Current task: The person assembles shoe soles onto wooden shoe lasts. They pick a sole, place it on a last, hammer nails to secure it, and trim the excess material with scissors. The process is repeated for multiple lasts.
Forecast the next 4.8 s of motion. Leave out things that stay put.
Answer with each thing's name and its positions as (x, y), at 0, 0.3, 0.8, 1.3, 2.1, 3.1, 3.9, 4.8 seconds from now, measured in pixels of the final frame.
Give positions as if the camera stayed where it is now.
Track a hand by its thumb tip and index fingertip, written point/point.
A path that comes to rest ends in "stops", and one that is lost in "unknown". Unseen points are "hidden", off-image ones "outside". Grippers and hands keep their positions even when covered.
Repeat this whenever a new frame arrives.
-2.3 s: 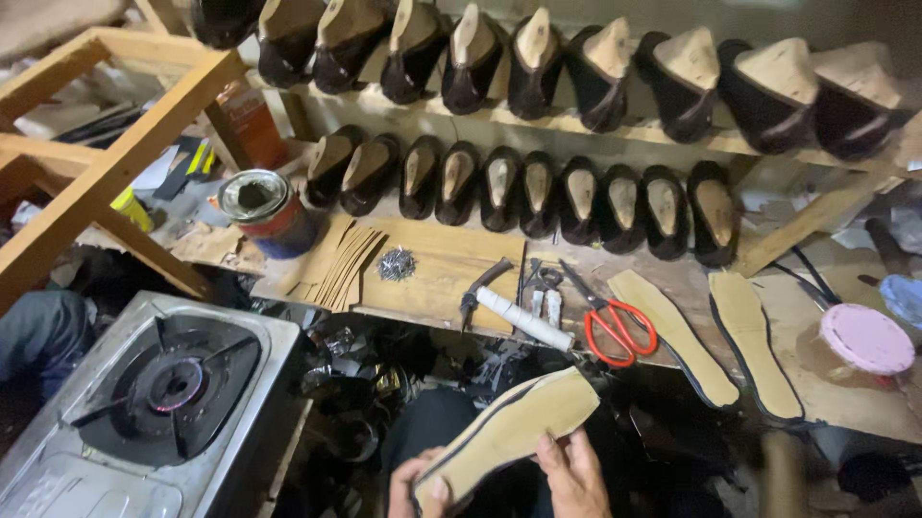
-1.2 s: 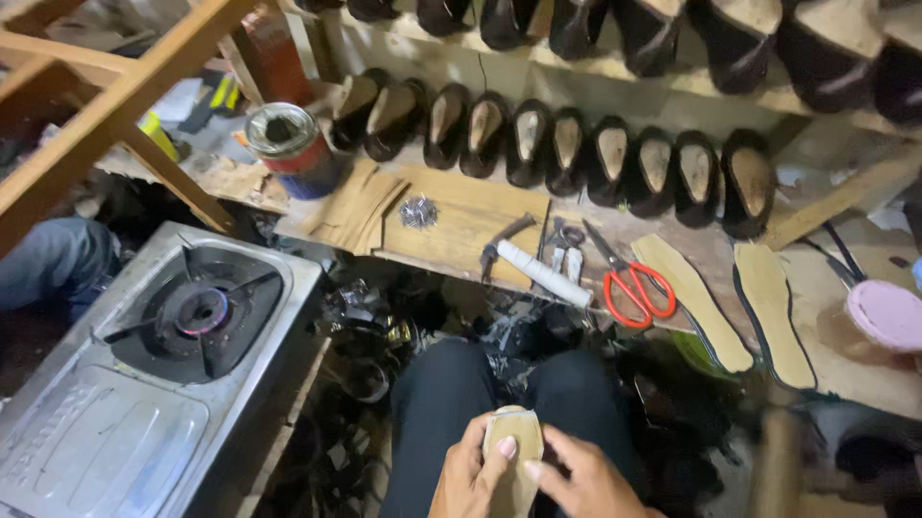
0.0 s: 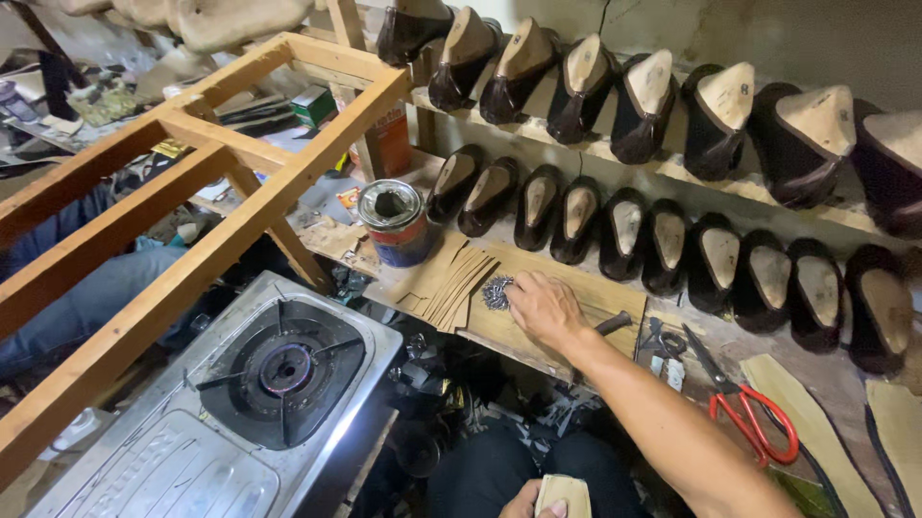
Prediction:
tan sole with black edging: (563, 499) (571, 503) outside outside outside outside outside outside
hammer with white-wrapped handle: (614, 324) (614, 324) (614, 324) (614, 324) (614, 324) outside outside (612, 385)
left hand: (572, 489)/(569, 470) (570, 493)/(571, 476) (594, 513)/(595, 492) outside outside outside outside/(590, 516) outside/(596, 502)
right hand: (511, 304)/(512, 296) (512, 286)/(519, 284) (577, 375)/(578, 374) outside outside outside outside (611, 415)/(604, 379)

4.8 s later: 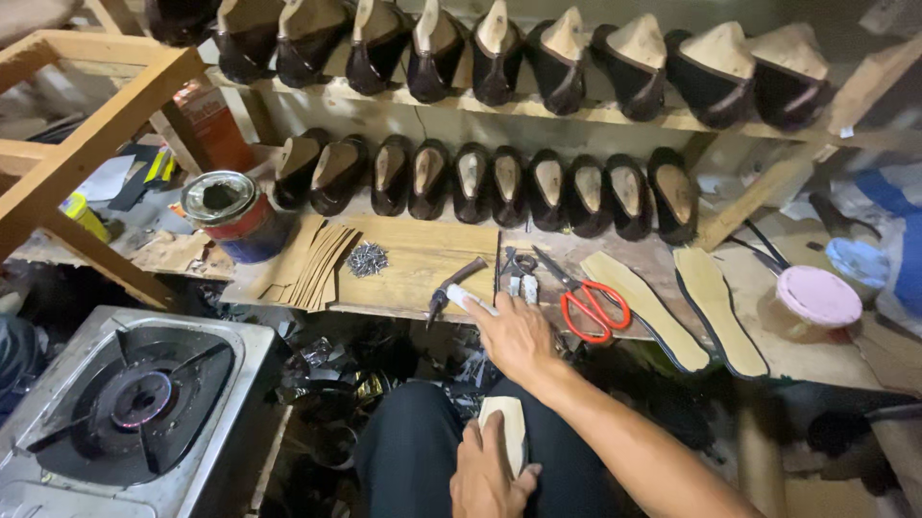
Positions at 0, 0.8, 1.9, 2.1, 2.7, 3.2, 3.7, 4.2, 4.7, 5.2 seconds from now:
tan sole with black edging: (506, 435) (413, 438) (445, 462) (425, 450) (449, 457) (518, 405) (454, 426) (367, 431) (395, 440) (382, 447)
wooden shoe last: hidden (435, 488) (456, 514) (439, 508) (471, 513) (518, 481) (349, 446) (340, 475) (367, 478) (354, 490)
hammer with white-wrapped handle: (470, 301) (480, 317) stops
red-handled scissors: (583, 298) (578, 327) outside outside (535, 494) (576, 408) (519, 486) (522, 491) (532, 511) (532, 516)
left hand: (535, 477)/(492, 411) (412, 461)/(424, 442) (416, 485)/(430, 460) (396, 472)/(410, 450) (439, 480)/(451, 459) (419, 464)/(447, 430) (437, 479)/(424, 440) (439, 510)/(428, 457) outside (435, 485)/(442, 495)
right hand: (479, 329)/(467, 300) (581, 359)/(579, 328) outside outside (533, 506)/(552, 503) (543, 422)/(548, 435) (507, 510)/(513, 484) (516, 516)/(519, 467) outside outside/(533, 517)

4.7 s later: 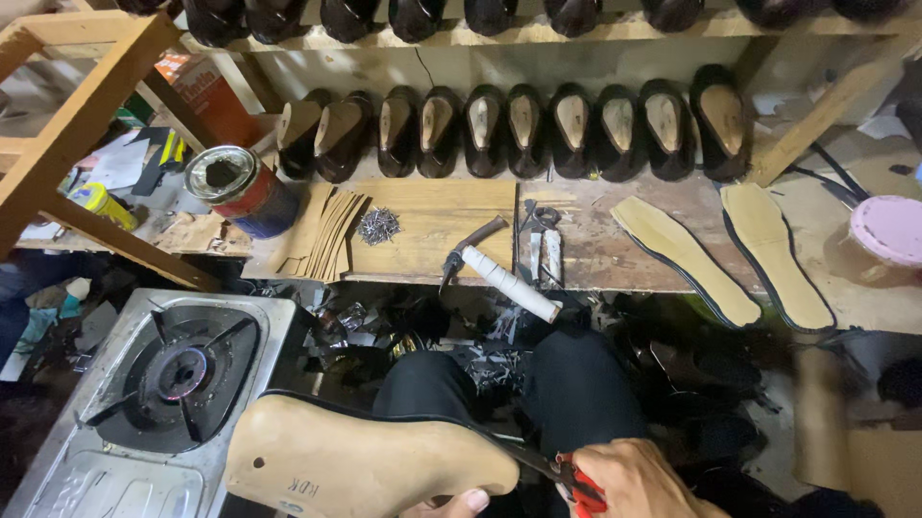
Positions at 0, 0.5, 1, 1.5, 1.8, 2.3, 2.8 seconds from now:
tan sole with black edging: (396, 417) (403, 413) (410, 418) (451, 463) (471, 485) (508, 441) (538, 458)
wooden shoe last: (367, 458) (377, 455) (391, 459) (465, 437) (480, 507) (521, 493) (553, 506)
red-handled scissors: (562, 473) (561, 477) (561, 473) (609, 423) (648, 402) (590, 462) (621, 225)
left hand: (477, 501)/(484, 517) (459, 448)/(466, 458) outside/(462, 507) (474, 490)/(472, 457) (412, 515)/(427, 475) (515, 473)/(513, 453) (562, 488)/(553, 465)
right hand: (579, 496)/(585, 481) (553, 506)/(564, 478) (570, 500)/(567, 466) (597, 440)/(612, 435) (632, 414)/(648, 420) (610, 491)/(590, 442) (671, 492)/(674, 462)

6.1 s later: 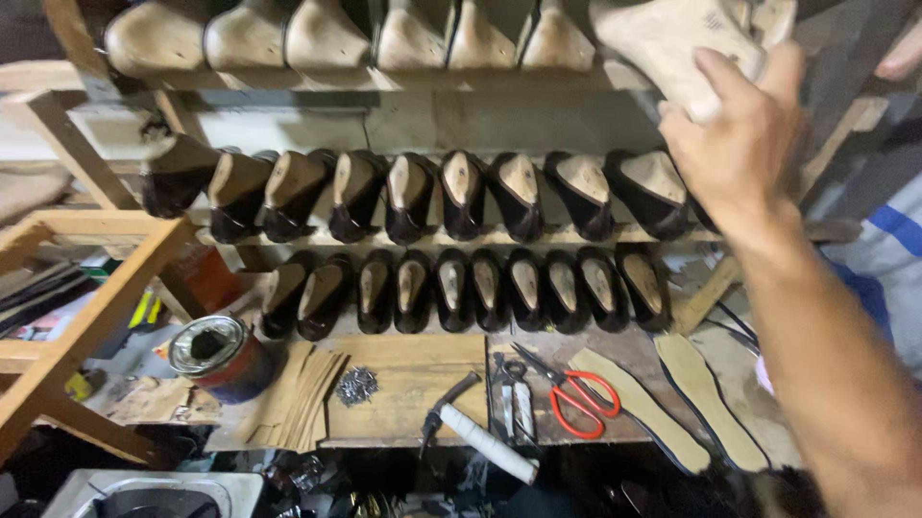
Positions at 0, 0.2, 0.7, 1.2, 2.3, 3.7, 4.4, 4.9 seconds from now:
wooden shoe last: (677, 50) (691, 194) outside outside outside outside outside outside
right hand: (676, 112)/(704, 62) (743, 293)/(765, 251) (690, 473)/(699, 440) (722, 467)/(712, 416) (680, 475)/(696, 463) outside outside outside

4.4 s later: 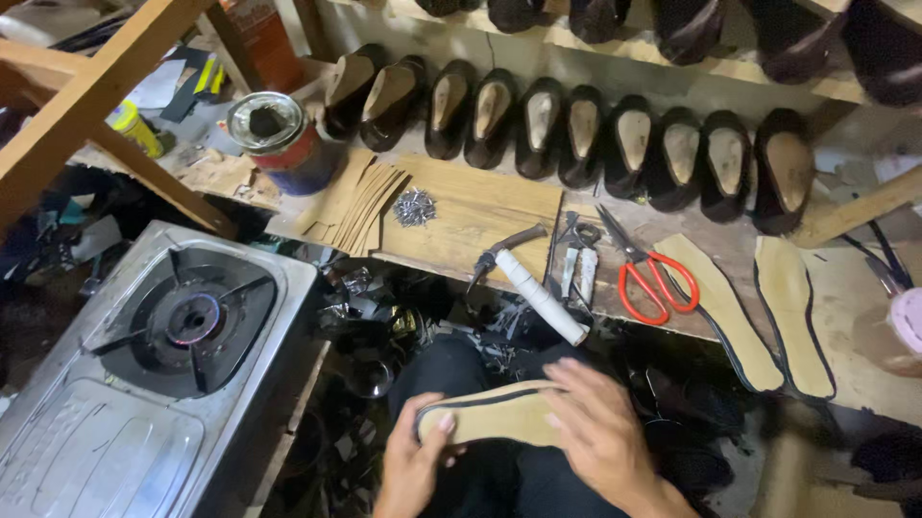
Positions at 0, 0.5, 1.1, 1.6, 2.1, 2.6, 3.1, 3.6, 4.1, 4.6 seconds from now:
wooden shoe last: (497, 394) (503, 410) (513, 379) (516, 407) (513, 405) (511, 404) (540, 404) (530, 404) (520, 404) (511, 405)
tan sole with black edging: (501, 419) (499, 440) (512, 407) (526, 389) (520, 382) (524, 382) (546, 378) (552, 372) (564, 373) (519, 387)
left hand: (447, 419)/(443, 400) (418, 441)/(417, 417) (452, 399)/(446, 384) (467, 380)/(460, 367) (471, 371)/(465, 364) (467, 369)/(461, 359) (460, 372)/(458, 355) (459, 378)/(458, 362) (456, 384)/(458, 370) (464, 371)/(456, 361)
right hand: (554, 423)/(552, 394) (586, 446)/(586, 407) (589, 384)/(598, 351) (432, 219)/(430, 209) (416, 189)/(420, 190) (448, 320)/(440, 314) (442, 371)/(438, 359) (436, 370)/(437, 360) (438, 381)/(443, 376) (479, 308)/(482, 292)

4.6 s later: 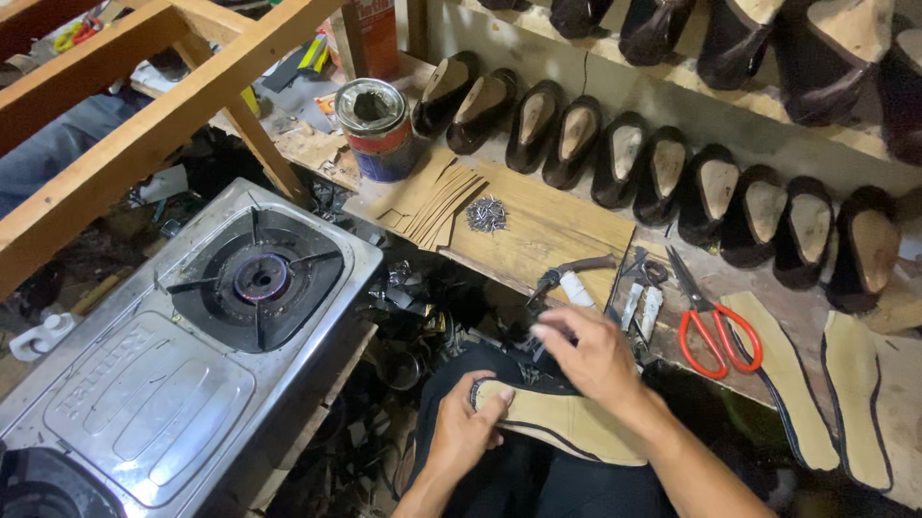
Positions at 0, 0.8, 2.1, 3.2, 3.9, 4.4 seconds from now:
hammer with white-wrapped handle: (579, 295) (575, 430) (592, 284) (602, 261) stops
wooden shoe last: (547, 437) (538, 434) (545, 434) (561, 451) hidden hidden
tan sole with black edging: (559, 422) (550, 416) (561, 417) (554, 490) (540, 446) (541, 420)
left hand: (507, 393)/(498, 381) (503, 398)/(497, 381) (501, 389)/(494, 374) (551, 489)/(550, 443) (537, 431)/(542, 410) (553, 404)/(551, 386)
right hand: (538, 335)/(543, 319) (554, 464)/(570, 422) (596, 315)/(595, 285) (557, 510)/(572, 451) (523, 258)/(527, 242) (473, 213)/(477, 210)

